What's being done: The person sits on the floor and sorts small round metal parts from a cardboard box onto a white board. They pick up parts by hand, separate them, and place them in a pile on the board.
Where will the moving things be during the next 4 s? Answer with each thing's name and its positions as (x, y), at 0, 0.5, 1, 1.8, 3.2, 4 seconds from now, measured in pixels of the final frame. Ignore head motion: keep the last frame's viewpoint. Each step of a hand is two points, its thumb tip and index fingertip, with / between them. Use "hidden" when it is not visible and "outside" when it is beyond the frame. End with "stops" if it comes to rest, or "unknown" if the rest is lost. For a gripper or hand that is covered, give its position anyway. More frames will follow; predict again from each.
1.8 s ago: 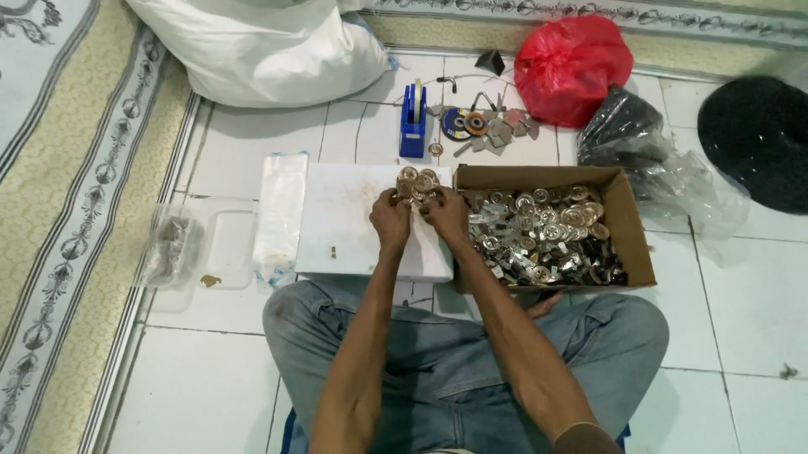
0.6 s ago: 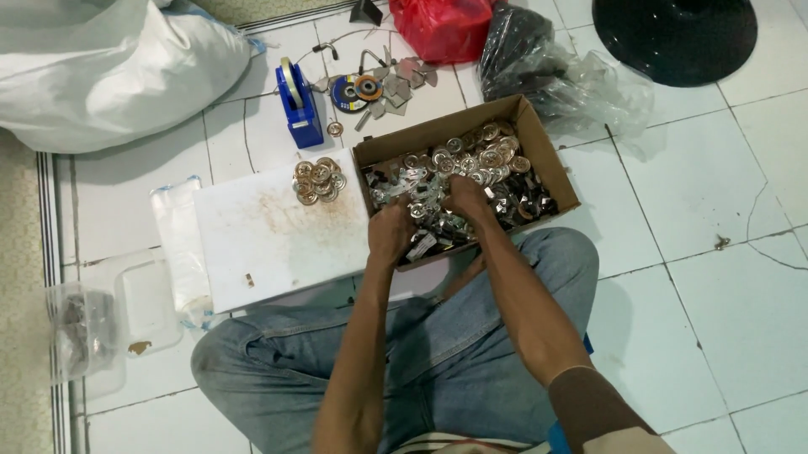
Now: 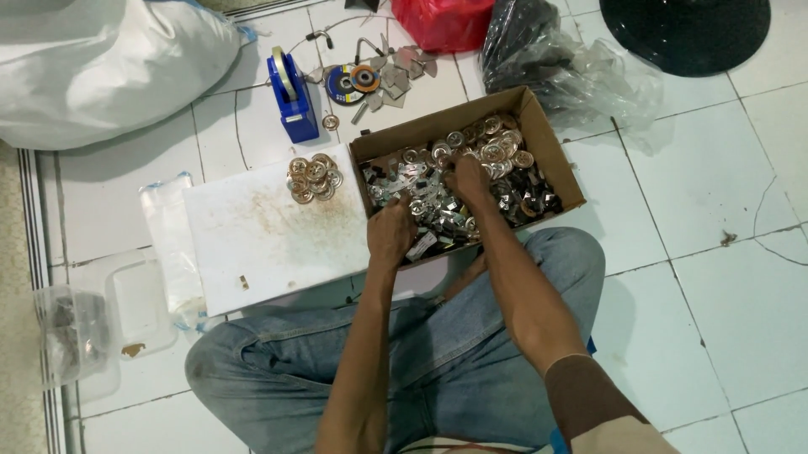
round metal buckles: hidden (414, 185) (405, 182) (320, 191) hidden hidden
round metal buckles: hidden hidden hidden hidden (436, 157) (410, 174)
left hand: (407, 219)/(410, 202) (406, 188)/(407, 182) (399, 181)/(398, 179) (299, 201)/(296, 190) (413, 188)/(408, 184) (401, 178)/(397, 174)
right hand: (445, 180)/(445, 166) (415, 185)/(417, 179) (408, 176)/(410, 171) (330, 184)/(324, 172) (429, 155)/(437, 148) (414, 172)/(420, 166)

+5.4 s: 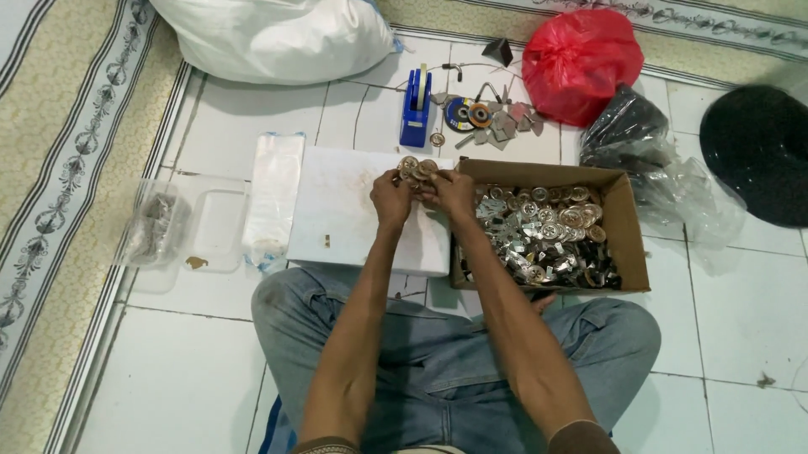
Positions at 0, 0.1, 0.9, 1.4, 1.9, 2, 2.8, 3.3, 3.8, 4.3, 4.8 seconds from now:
round metal buckles: hidden hidden hidden hidden (512, 203) (511, 204) (511, 204) (508, 202) (501, 208) (499, 206) (435, 186)
left hand: (404, 182)/(401, 171) (400, 189)/(395, 174) (485, 233)/(489, 225) (481, 238)/(484, 228) (481, 240)/(484, 233) (482, 239)/(485, 232) (478, 245)/(481, 231) (490, 214)/(489, 216) (503, 205)/(501, 207) (504, 200)/(498, 202) (429, 185)/(427, 190)
right hand: (426, 176)/(433, 175) (422, 182)/(426, 175) (533, 213)/(533, 205) (519, 212)/(526, 202) (510, 213)/(513, 201) (506, 215)/(511, 204) (508, 212)/(515, 202) (504, 205)/(509, 205) (504, 214)/(505, 212) (509, 205)/(513, 201) (442, 183)/(448, 185)

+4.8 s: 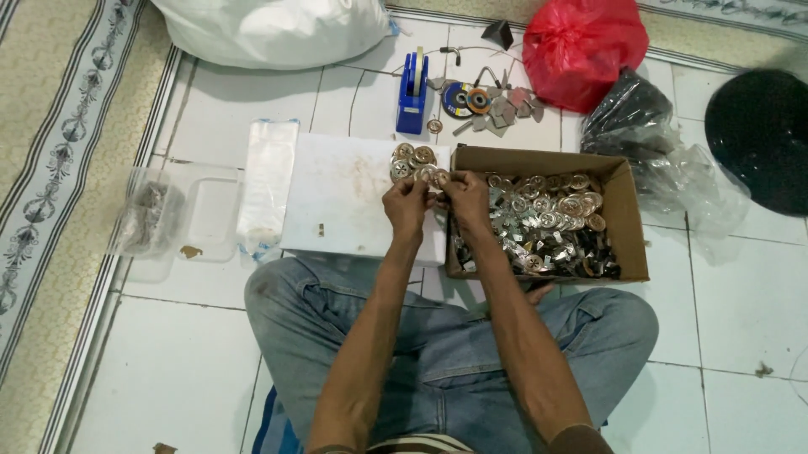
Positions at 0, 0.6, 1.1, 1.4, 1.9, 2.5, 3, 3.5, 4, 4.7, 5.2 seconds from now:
round metal buckles: (433, 178) (412, 164) (421, 168) hidden hidden hidden hidden hidden hidden hidden hidden
round metal buckles: hidden hidden hidden hidden hidden hidden hidden (508, 200) (511, 196) (493, 184) (496, 190)
left hand: (427, 176)/(425, 182) (397, 180)/(383, 169) (417, 178)/(410, 165) (494, 207)/(495, 199) (474, 226)/(478, 220) (475, 235)/(477, 223) (492, 213)/(483, 187) (479, 220)/(479, 211) (490, 209)/(489, 205) (491, 184)/(491, 183) (491, 191)/(486, 193)
right hand: (440, 174)/(447, 176) (417, 183)/(426, 166) (451, 185)/(453, 175) (530, 203)/(529, 200) (507, 203)/(514, 199) (504, 211)/(515, 196) (500, 211)/(497, 206) (497, 213)/(506, 197) (503, 206)/(509, 201) (499, 190)/(510, 181) (502, 193)/(506, 187)

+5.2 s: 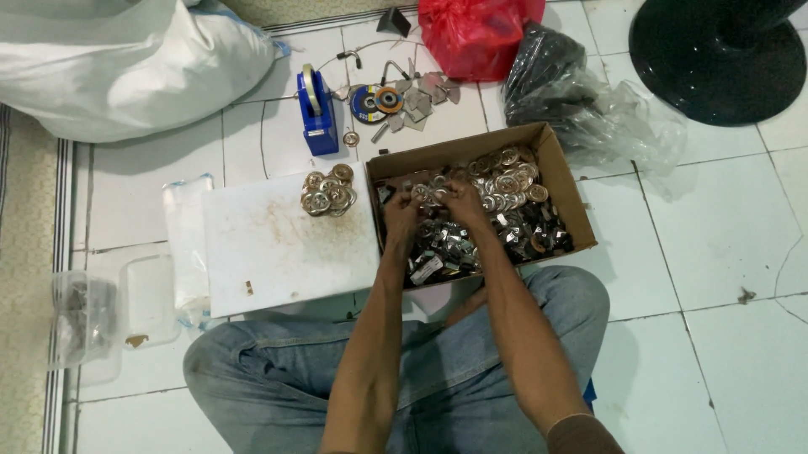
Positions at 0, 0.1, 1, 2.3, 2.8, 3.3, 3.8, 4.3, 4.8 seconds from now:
round metal buckles: (428, 193) (426, 192) (371, 208) hidden hidden hidden hidden hidden hidden
left hand: (423, 196)/(421, 198) (420, 195)/(418, 196) (366, 215)/(360, 213) (388, 214)/(389, 205) (435, 242)/(437, 233) (431, 230)/(427, 223) (430, 220)/(427, 213) stops
right hand: (433, 196)/(437, 187) (434, 193)/(439, 184) (382, 195)/(389, 194) (413, 192)/(411, 185) (481, 212)/(496, 197) (468, 199)/(473, 195) (437, 217)/(436, 212) (444, 210)/(440, 202) (444, 215)/(448, 205)

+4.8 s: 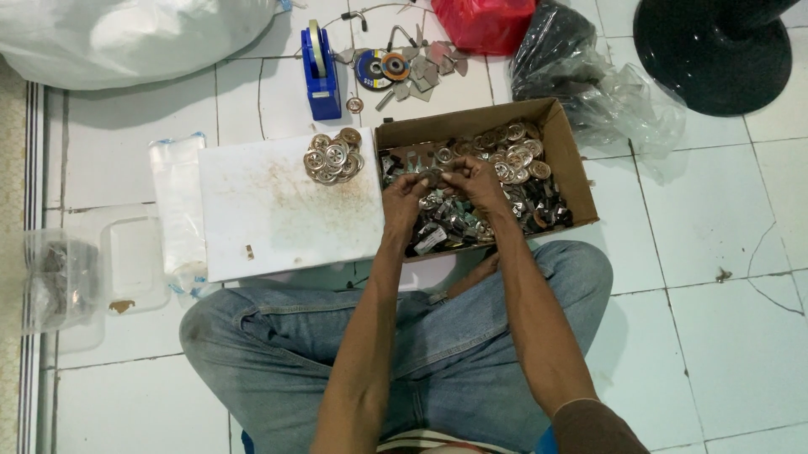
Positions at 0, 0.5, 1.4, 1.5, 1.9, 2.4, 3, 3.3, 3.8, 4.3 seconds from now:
round metal buckles: (433, 178) (430, 175) (317, 174) (316, 173) (322, 178) (332, 188) stops
round metal buckles: hidden hidden hidden hidden hidden hidden hidden hidden (448, 182) (429, 191)
left hand: (428, 180)/(425, 174) (430, 177)/(428, 174) (325, 180)/(318, 175) (325, 181)/(318, 181) (321, 182)/(312, 185) (400, 168)/(396, 164) (430, 209)/(429, 204) (425, 206)/(429, 200) (433, 195)/(421, 188) (427, 193)/(422, 196)
right hand: (443, 175)/(447, 165) (440, 167)/(445, 164) (343, 168)/(350, 159) (334, 172)/(345, 166) (347, 173)/(351, 164) (425, 152)/(422, 151) (467, 188)/(469, 187) (460, 181)/(461, 164) (448, 182)/(453, 177) (432, 178)/(428, 182)

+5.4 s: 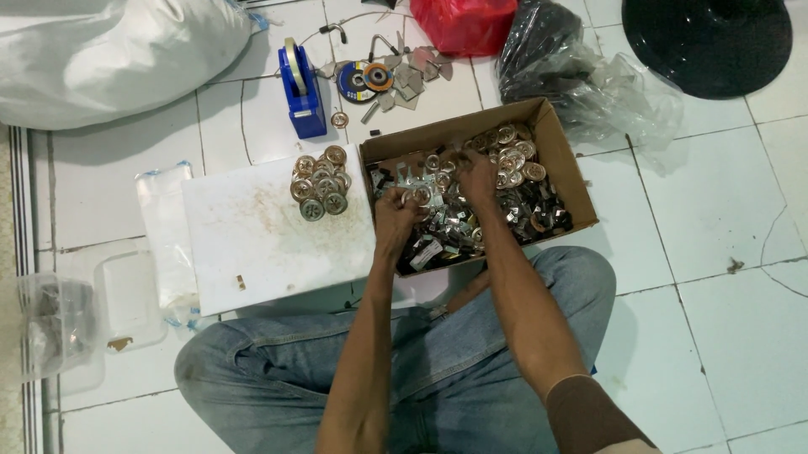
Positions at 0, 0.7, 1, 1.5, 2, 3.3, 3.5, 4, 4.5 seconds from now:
round metal buckles: (415, 197) (413, 197) (414, 200) (410, 193) (414, 194) (312, 188) (315, 190) (331, 203) (328, 210)
left hand: (417, 192)/(416, 192) (416, 198)/(413, 188) (418, 200)/(413, 188) (415, 197)/(412, 192) (414, 192)/(412, 187) (293, 195)/(289, 190) (296, 210)/(288, 192) (322, 207)/(307, 193) (424, 219)/(426, 206)
right hand: (457, 166)/(459, 154) (433, 179)/(449, 164) (443, 174)/(456, 159) (422, 190)/(419, 189) (431, 189)/(434, 180) (313, 192)/(314, 175) (326, 193)/(317, 172) (346, 195)/(339, 183) (480, 184)/(516, 165)

